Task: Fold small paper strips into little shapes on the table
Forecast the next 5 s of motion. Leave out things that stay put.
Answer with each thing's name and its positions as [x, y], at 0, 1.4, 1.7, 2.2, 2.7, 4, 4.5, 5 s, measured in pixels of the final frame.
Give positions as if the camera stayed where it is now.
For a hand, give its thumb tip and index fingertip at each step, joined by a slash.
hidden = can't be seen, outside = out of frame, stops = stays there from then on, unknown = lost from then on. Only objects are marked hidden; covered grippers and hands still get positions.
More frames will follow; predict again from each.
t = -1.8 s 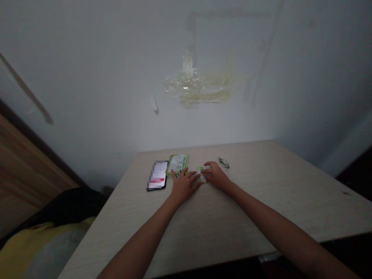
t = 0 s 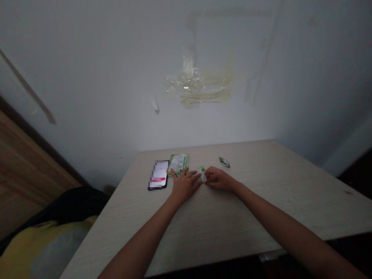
left hand: [202, 182]/[202, 174] [201, 182]/[202, 175] [201, 182]/[202, 175] [202, 182]/[203, 175] [200, 182]/[199, 175] [195, 178]/[196, 166] [194, 177]/[195, 166] [197, 177]/[197, 174]
right hand: [207, 184]/[206, 186] [204, 173]/[202, 172] [204, 172]/[200, 168] [204, 171]/[200, 166] [203, 176]/[202, 170] [208, 170]/[209, 169] [209, 172]/[209, 171] [204, 179]/[203, 178]

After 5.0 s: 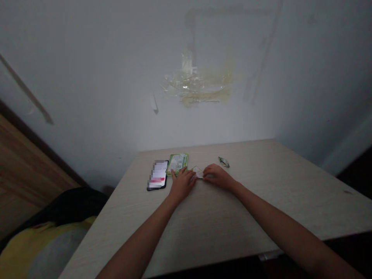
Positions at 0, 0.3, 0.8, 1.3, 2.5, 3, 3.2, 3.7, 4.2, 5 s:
right hand: [204, 179]/[203, 178] [204, 177]/[201, 176] [205, 176]/[201, 176] [205, 178]/[202, 170] [204, 181]/[206, 174] [205, 179]/[206, 175] [205, 179]/[205, 175] [205, 179]/[206, 176] [205, 180]/[207, 177] [206, 176]/[209, 177]

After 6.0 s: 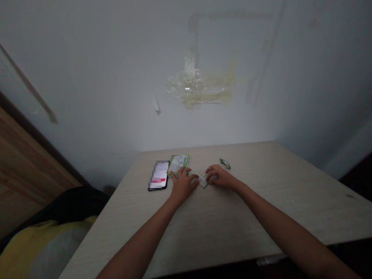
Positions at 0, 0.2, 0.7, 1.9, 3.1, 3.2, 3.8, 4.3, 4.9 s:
small green and white paper piece: [203, 181] [202, 181] [201, 179] [200, 176] [201, 173] stops
right hand: [209, 183]/[207, 181] [208, 183]/[205, 179] [207, 184]/[203, 182] [205, 181]/[202, 180] [206, 175]/[204, 175] [206, 176]/[204, 177] [206, 178]/[204, 178] stops

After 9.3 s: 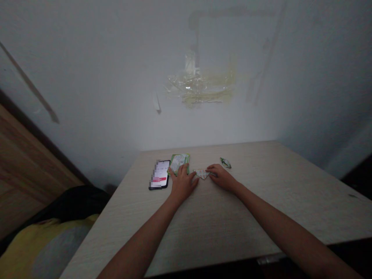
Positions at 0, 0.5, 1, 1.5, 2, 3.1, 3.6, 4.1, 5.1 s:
left hand: [198, 179]/[197, 173] [199, 180]/[199, 175] [196, 177]/[198, 175] [200, 182]/[203, 179] stops
right hand: [211, 175]/[205, 172] [208, 178]/[203, 176] [207, 179]/[204, 178] [207, 178]/[205, 179] [207, 176]/[207, 176] [211, 175]/[208, 175] [211, 179]/[207, 179] [209, 179]/[206, 179] [209, 176]/[209, 176]

